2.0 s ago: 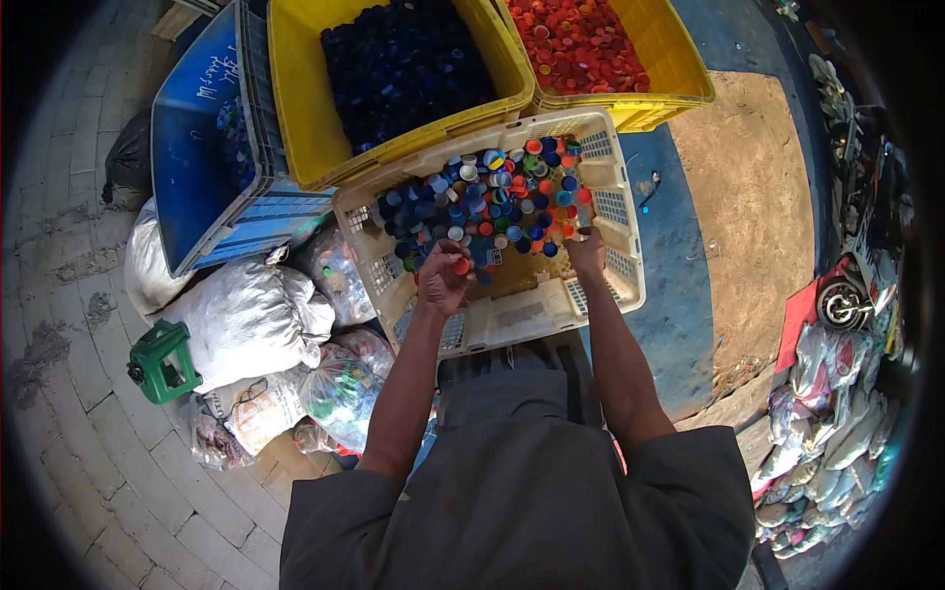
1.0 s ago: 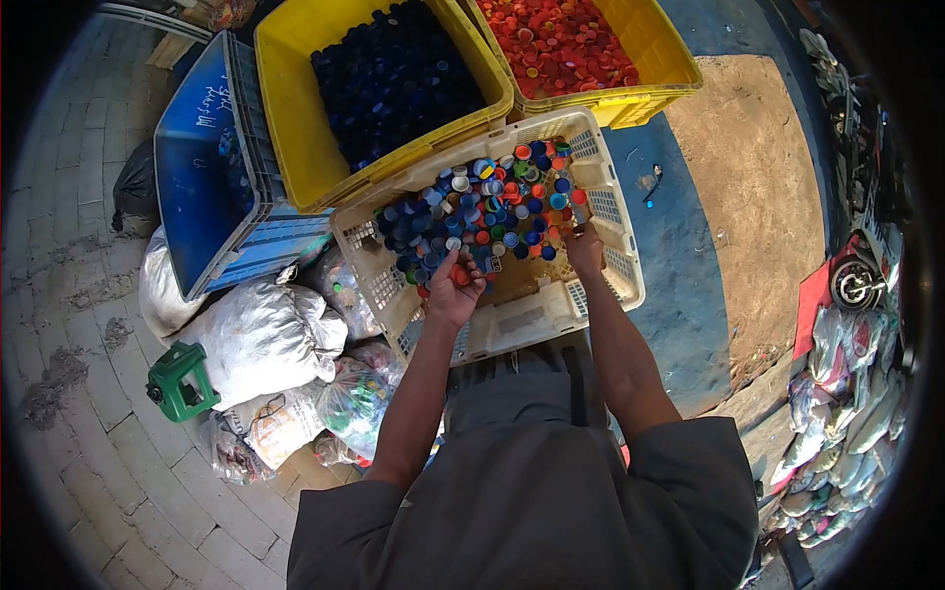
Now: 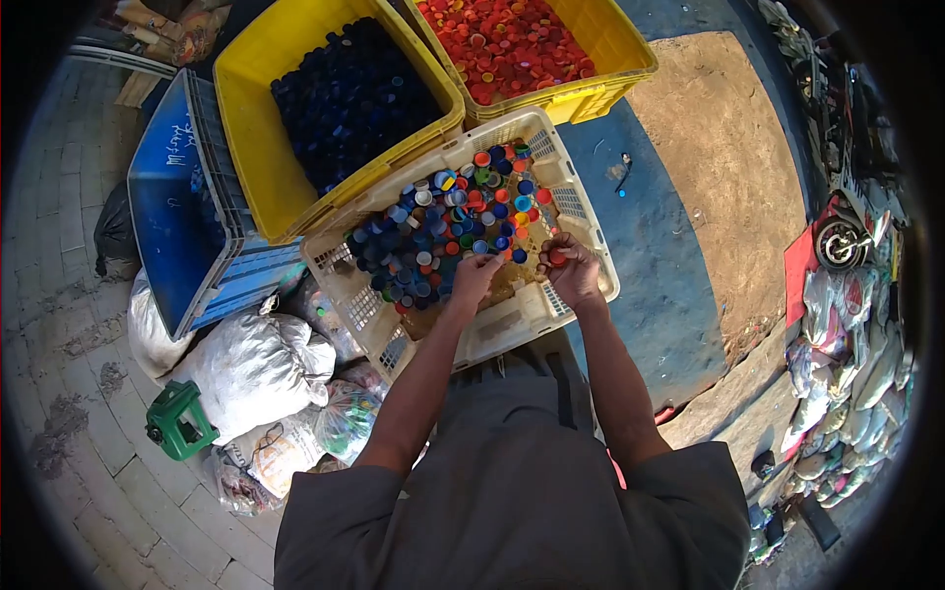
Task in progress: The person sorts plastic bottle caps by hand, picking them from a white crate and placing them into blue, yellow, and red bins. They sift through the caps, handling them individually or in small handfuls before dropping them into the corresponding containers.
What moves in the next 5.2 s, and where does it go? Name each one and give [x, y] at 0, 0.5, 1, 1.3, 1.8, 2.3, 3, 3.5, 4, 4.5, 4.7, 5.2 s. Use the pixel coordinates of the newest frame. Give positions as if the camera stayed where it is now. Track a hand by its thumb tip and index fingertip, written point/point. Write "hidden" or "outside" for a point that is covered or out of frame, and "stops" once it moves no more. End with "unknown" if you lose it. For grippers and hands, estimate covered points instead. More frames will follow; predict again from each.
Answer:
handful of red bottle caps: hidden hidden hidden [465, 266] [419, 307] [445, 294] [470, 270] [491, 248] hidden hidden hidden hidden
handful of red bottle caps: [557, 257] [567, 294] [564, 278] [559, 267] [550, 250] [542, 235] [552, 245] [536, 250] hidden hidden hidden hidden
left hand: [501, 258]/[500, 264] [531, 238]/[518, 225] [522, 240]/[516, 242] [458, 245]/[462, 258] [400, 286]/[422, 280] [430, 268]/[447, 267] [461, 250]/[480, 243] [466, 221]/[493, 219] [361, 100]/[424, 77] [389, 265]/[365, 273] [377, 237]/[364, 254] [410, 244]/[387, 234]
right hand: [564, 251]/[556, 241] [573, 285]/[566, 274] [568, 270]/[561, 259] [525, 237]/[532, 236] [507, 222]/[512, 207] [532, 214]/[525, 211] [564, 226]/[542, 222] [550, 233]/[532, 228] [596, 98]/[583, 70] [494, 172]/[519, 149] [461, 169]/[496, 149] [449, 232]/[451, 200]

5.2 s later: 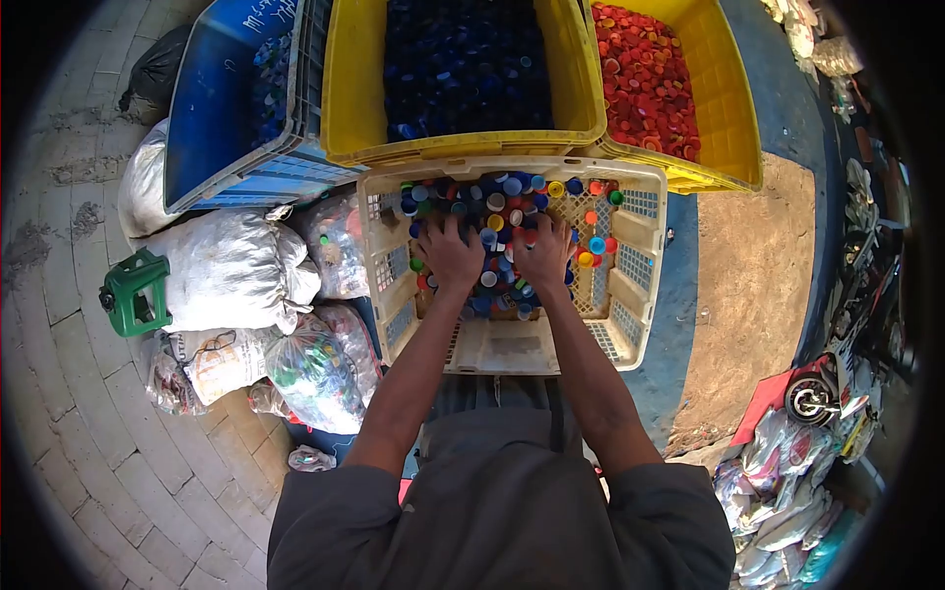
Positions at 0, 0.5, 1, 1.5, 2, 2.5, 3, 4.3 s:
white plastic crate: [511, 264] [511, 264] [511, 264] [514, 268] [522, 284] [486, 296] [484, 278] [505, 260]
left hand: [475, 230]/[456, 209] [462, 233]/[438, 208] [489, 238]/[461, 206] [388, 278]/[362, 258] [391, 345]/[370, 279] [353, 369]/[321, 283] [363, 318]/[363, 283] [506, 291]/[501, 254]
right hand: [518, 237]/[535, 208] [515, 248]/[530, 220] [504, 234]/[531, 200] [635, 292]/[675, 276] [652, 294]/[657, 290] [619, 293]/[625, 288] [636, 305]/[642, 293] [533, 261]/[565, 236]

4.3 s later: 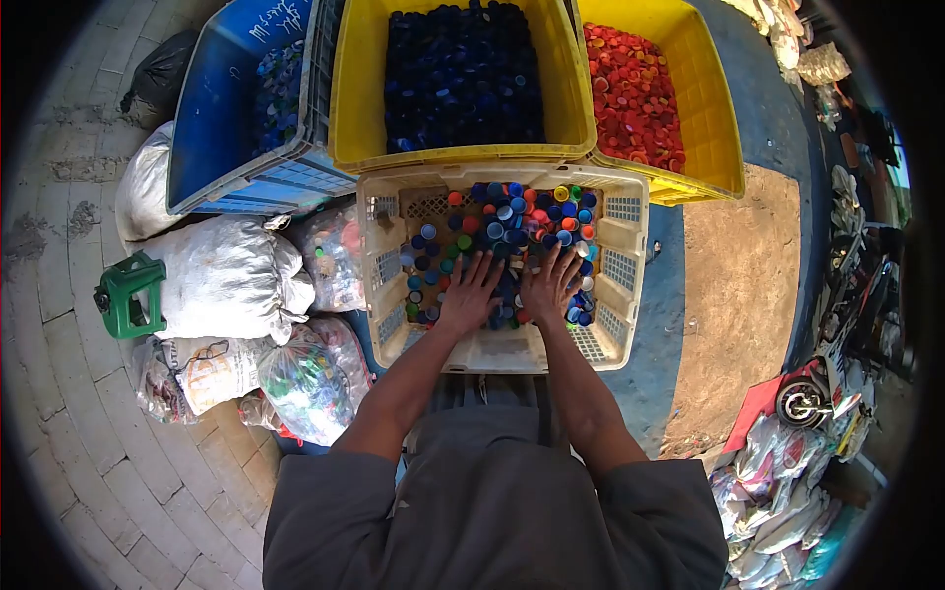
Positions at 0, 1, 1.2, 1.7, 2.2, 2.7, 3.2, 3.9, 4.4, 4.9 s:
left hand: [501, 298]/[497, 261] [459, 275]/[452, 256] [448, 293]/[438, 277] [470, 283]/[458, 262] [485, 271]/[472, 251] [443, 270]/[435, 256] [429, 295]/[430, 314] [500, 258]/[491, 240] [505, 256]/[494, 241] [496, 251]/[497, 243]
right hand: [528, 269]/[557, 244] [519, 265]/[522, 250] [495, 280]/[495, 258] [525, 251]/[537, 230] [526, 290]/[541, 277] [556, 269]/[550, 260] [519, 265]/[535, 241] [559, 299]/[570, 294] [564, 296]/[573, 291] [578, 295]/[566, 262]

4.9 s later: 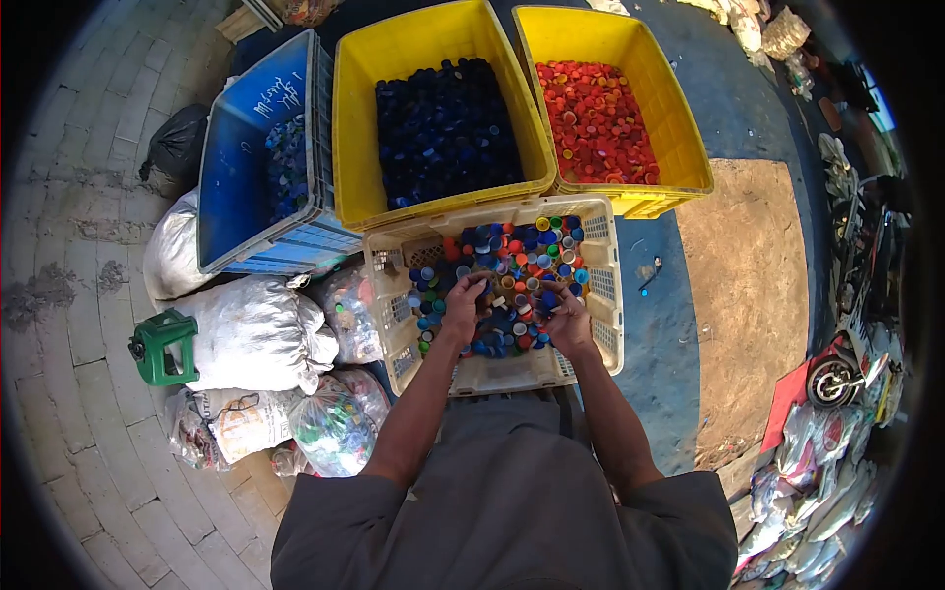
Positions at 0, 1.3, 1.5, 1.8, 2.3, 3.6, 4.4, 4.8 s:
handful of light blue bottle caps: hidden hidden hidden hidden hidden hidden [497, 329] [528, 328]
left hand: [483, 282]/[484, 275] [451, 345]/[443, 342] [457, 353]/[444, 346] [462, 353]/[446, 347] [467, 353]/[451, 347] [404, 345]/[410, 349] [459, 297]/[446, 294] [470, 276]/[453, 270]
right hand: [558, 308]/[545, 283] [492, 325]/[497, 318] [482, 325]/[489, 319] [473, 322]/[486, 315] [478, 313]/[485, 311] [458, 353]/[464, 332] [498, 331]/[487, 320] [537, 334]/[520, 313]

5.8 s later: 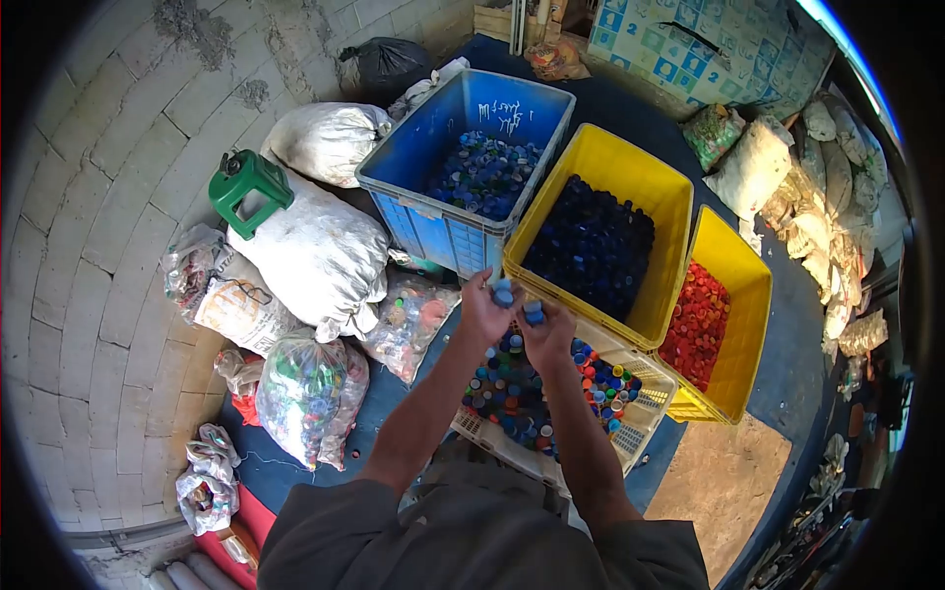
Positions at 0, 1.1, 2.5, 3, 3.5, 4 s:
handful of dark blue bottle caps: hidden hidden hidden hidden [523, 355] [487, 401]
left hand: [484, 270]/[510, 277] [499, 397]/[500, 401] [526, 368]/[526, 347] [527, 363]/[532, 345] [535, 367]/[532, 350] [492, 386]/[492, 390]
right hand: [552, 306]/[538, 299] [561, 422]/[567, 416] [572, 396]/[581, 396] [571, 427]/[571, 428] [580, 415]/[578, 401] [537, 360]/[546, 348]

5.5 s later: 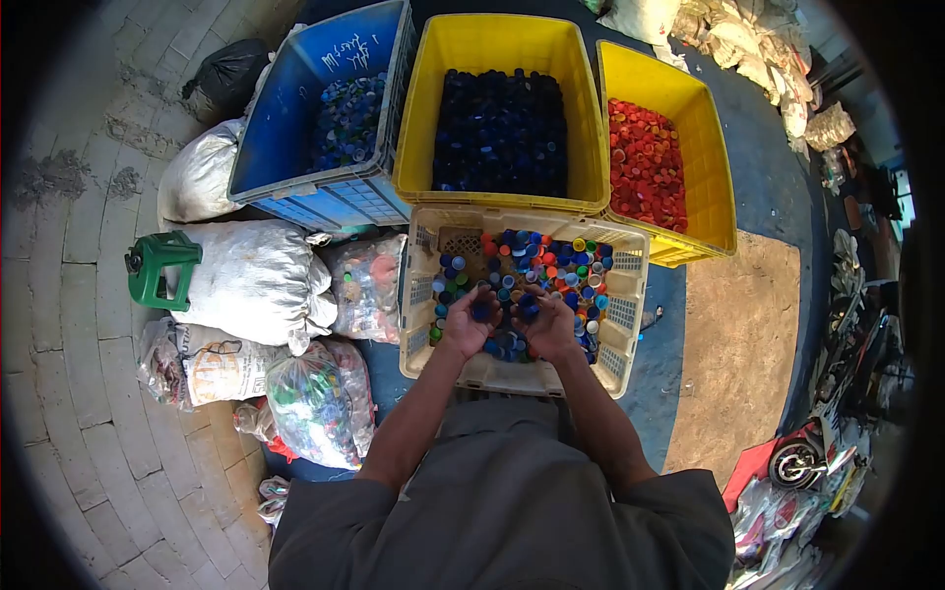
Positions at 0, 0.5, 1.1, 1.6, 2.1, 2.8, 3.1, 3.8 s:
handful of dark blue bottle caps: [481, 308] [491, 302] [502, 294] [495, 310] [509, 305] hidden hidden hidden
handful of dark blue bottle caps: [527, 308] [558, 337] [563, 327] [535, 319] [543, 319] hidden hidden hidden
left hand: [472, 289]/[485, 289] [498, 267]/[485, 259] [510, 282]/[513, 273] [497, 300]/[508, 293] [505, 289]/[519, 291] [464, 237]/[475, 247] [472, 311]/[477, 322] [468, 332]/[475, 335]
right hand: [544, 299]/[530, 286] [577, 336]/[562, 319] [584, 326]/[569, 304] [540, 318]/[536, 304] [558, 315]/[547, 301] [586, 273]/[580, 261] [559, 322]/[566, 319] [538, 299]/[554, 288]

